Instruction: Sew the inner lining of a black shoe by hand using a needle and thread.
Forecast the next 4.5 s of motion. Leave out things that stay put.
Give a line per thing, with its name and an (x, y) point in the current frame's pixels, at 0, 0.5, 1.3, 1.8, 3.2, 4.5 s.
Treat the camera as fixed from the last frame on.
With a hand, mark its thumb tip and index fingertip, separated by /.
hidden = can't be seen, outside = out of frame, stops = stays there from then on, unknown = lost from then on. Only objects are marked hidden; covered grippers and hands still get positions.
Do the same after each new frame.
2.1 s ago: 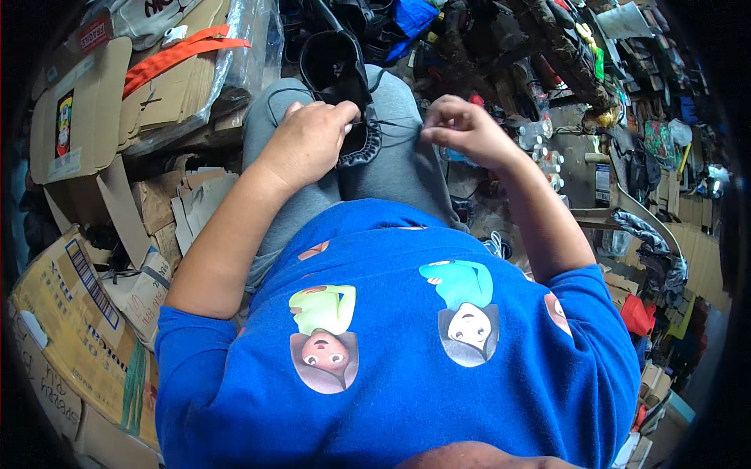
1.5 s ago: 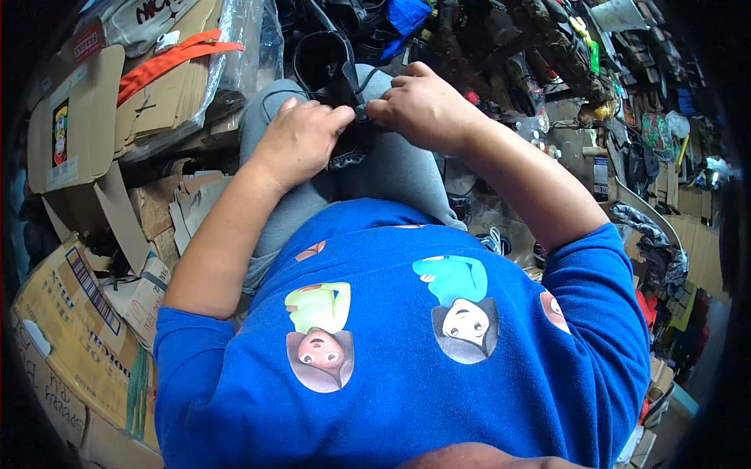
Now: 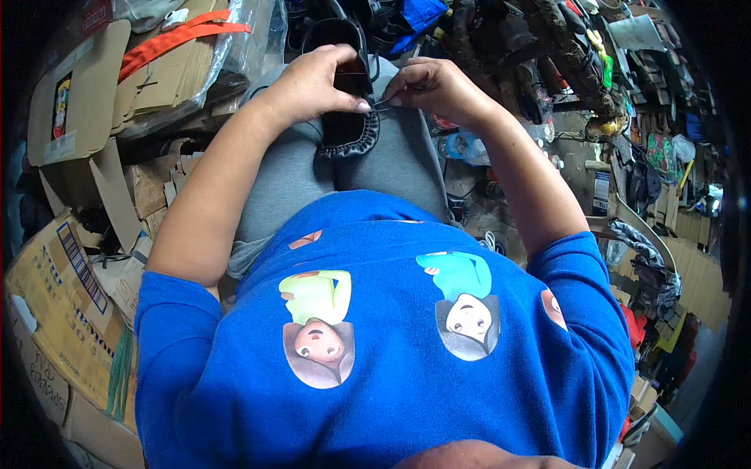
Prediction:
black thread: (390, 108) (384, 111) hidden hidden (388, 111) (399, 122)
left hand: (358, 108)/(355, 75) (361, 111)/(365, 96) (356, 114)/(364, 102) (347, 122)/(367, 112) (254, 39)/(259, 79) (359, 97)/(358, 81)
right hand: (394, 103)/(385, 95) (394, 107)/(385, 100) (389, 117)/(380, 108) (396, 121)/(383, 119) (412, 114)/(430, 120) (419, 138)/(441, 138)

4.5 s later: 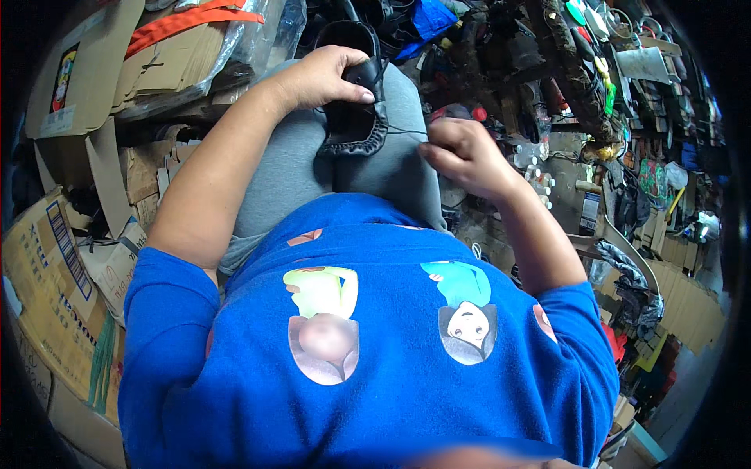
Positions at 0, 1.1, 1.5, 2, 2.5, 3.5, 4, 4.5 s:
metal sewing needle: hidden (391, 116) (388, 113) (382, 115) (348, 129) (364, 113) (368, 112) (385, 114)
black thread: (405, 131) hidden hidden hidden (246, 118) (246, 113) (262, 97) (259, 112)
left hand: (367, 102)/(368, 85) (371, 105)/(376, 95) (367, 104)/(379, 98) (365, 98)/(372, 89) (321, 128)/(337, 117) (331, 115)/(347, 109) (347, 114)/(360, 108) (349, 117)/(350, 103)
right hand: (423, 149)/(445, 151) (414, 125)/(400, 113) (411, 123)/(397, 111) (392, 120)/(386, 112) (401, 137)/(384, 121) (406, 117)/(389, 111) (400, 123)/(383, 111) (388, 122)/(380, 106)

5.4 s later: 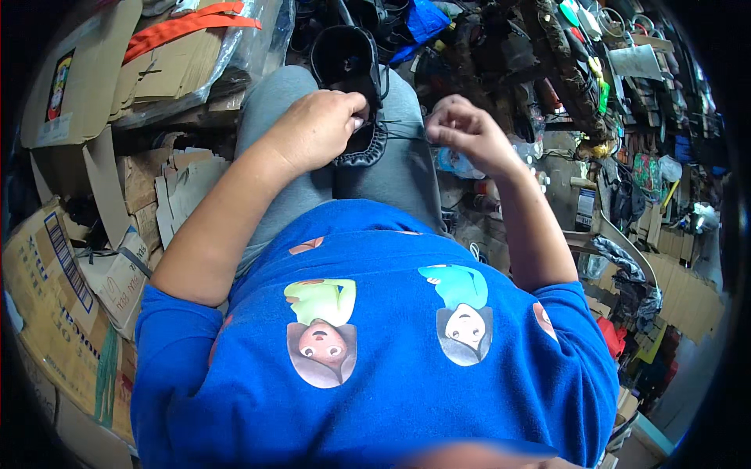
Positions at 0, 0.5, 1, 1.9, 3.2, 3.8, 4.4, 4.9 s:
black thread: (402, 129) (378, 129) (352, 130) (321, 130) (264, 95) hidden hidden hidden
left hand: (355, 122)/(355, 119) (351, 122)/(351, 116) (293, 145)/(300, 138) (264, 143)/(264, 137) (357, 107)/(360, 62) (366, 115)/(375, 106) (360, 122)/(373, 115) (363, 110)/(374, 96)
right hand: (427, 133)/(429, 129) (406, 122)/(402, 118) (417, 124)/(413, 120) (403, 118)/(404, 112) (407, 106)/(397, 98) (401, 119)/(388, 111) (405, 126)/(395, 125) (396, 120)/(393, 119)

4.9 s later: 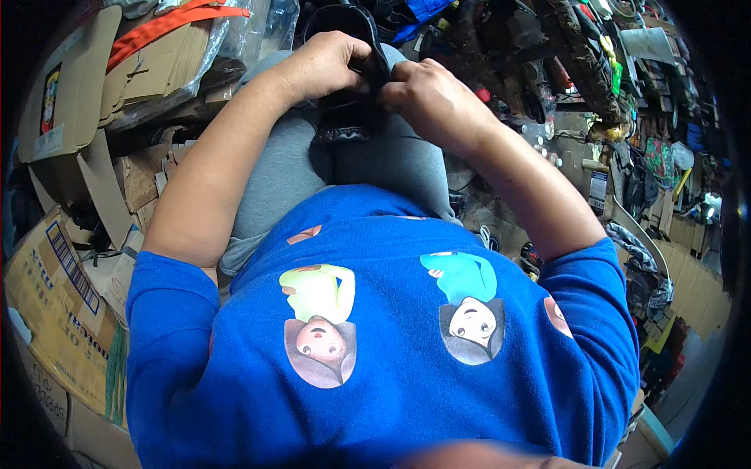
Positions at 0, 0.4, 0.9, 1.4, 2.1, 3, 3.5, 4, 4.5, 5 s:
black leather shoe: (347, 75) (345, 76) (345, 76) (345, 76) (369, 58) (383, 68) (380, 69) (365, 71) (352, 76) (346, 77)
black thread: hidden (348, 103) (361, 92) (315, 92) (295, 55) (295, 55) (295, 55) (295, 55) (295, 55) (307, 95)
left hand: (360, 91)/(371, 76) (294, 138)/(297, 112) (287, 22)/(293, 61) (251, 45)/(246, 85) (347, 130)/(365, 111) (374, 147)/(397, 125) (387, 148)/(404, 131) (343, 151)/(355, 129) (386, 69)/(352, 39) (368, 73)/(364, 53)
right hand: (395, 101)/(391, 100) (453, 94)/(443, 97) (419, 105)/(442, 113) (431, 120)/(450, 127) (438, 74)/(419, 55) (449, 94)/(429, 73) (434, 93)/(421, 75) (427, 76)/(404, 53) (462, 65)/(457, 58) (381, 107)/(393, 101)

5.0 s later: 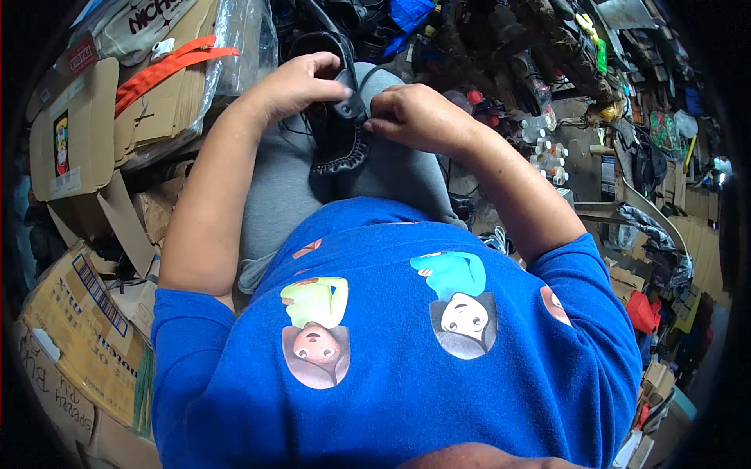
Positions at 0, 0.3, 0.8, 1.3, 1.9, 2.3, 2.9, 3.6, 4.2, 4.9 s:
black leather shoe: (333, 103) (333, 106) (333, 102) (333, 104) (334, 104) (333, 103) (332, 103) (335, 103) (355, 98) (356, 96)
metal sewing needle: hidden hidden (414, 129) (380, 114) (374, 110) (373, 111) (379, 112) (380, 116) hidden hidden
black thread: (293, 130) (372, 132) (361, 128) (364, 135) (367, 137) (371, 133) (364, 142) (359, 137) (404, 124) (410, 116)
left hand: (351, 97)/(347, 77) (356, 116)/(353, 103) (351, 121)/(355, 103) (354, 114)/(360, 101) (353, 116)/(365, 106) (343, 124)/(325, 85) (366, 175)/(365, 138) (352, 110)/(349, 82) (375, 116)/(383, 108) (372, 117)/(385, 106)
right hand: (370, 126)/(382, 119) (384, 140)/(395, 134) (434, 141)/(435, 137) (407, 117)/(390, 110) (401, 103)/(384, 105) (397, 99)/(375, 106) (397, 108)/(379, 110) (403, 111)/(384, 112) (423, 117)/(414, 113) (418, 115)/(409, 111)

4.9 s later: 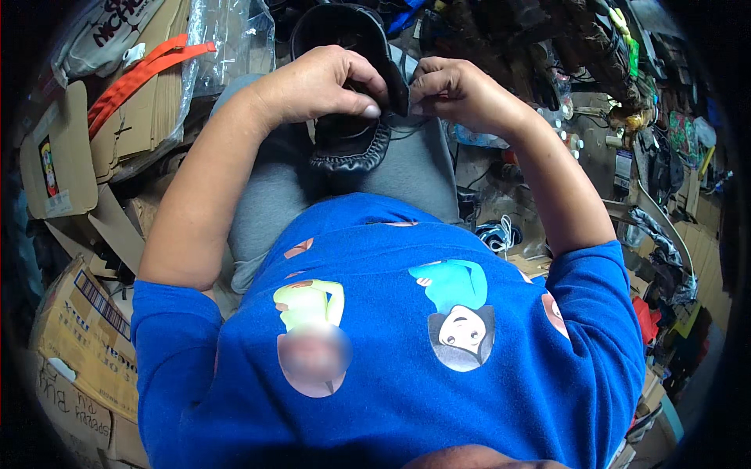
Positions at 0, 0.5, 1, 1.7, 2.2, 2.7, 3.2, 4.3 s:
black leather shoe: (351, 89) (324, 94) stops
metal sewing needle: hidden (368, 108) hidden hidden (312, 140) (341, 127) (349, 129) (373, 113)
black thread: (407, 129) hidden hidden (281, 114) (245, 118) (231, 123) (228, 126) (247, 113)
left hand: (368, 114)/(384, 101) (332, 102)/(327, 82) (333, 145)/(340, 136) (212, 115)/(210, 97) (295, 152)/(304, 136) (318, 138)/(325, 129) (323, 139)/(332, 130) (325, 145)/(326, 125)
right hand: (422, 111)/(412, 106) (395, 112)/(375, 108) (393, 123)/(373, 120) (393, 124)/(374, 122) (398, 135)/(368, 126) (391, 103)/(374, 109) (389, 104)/(370, 110) (390, 124)/(367, 108)

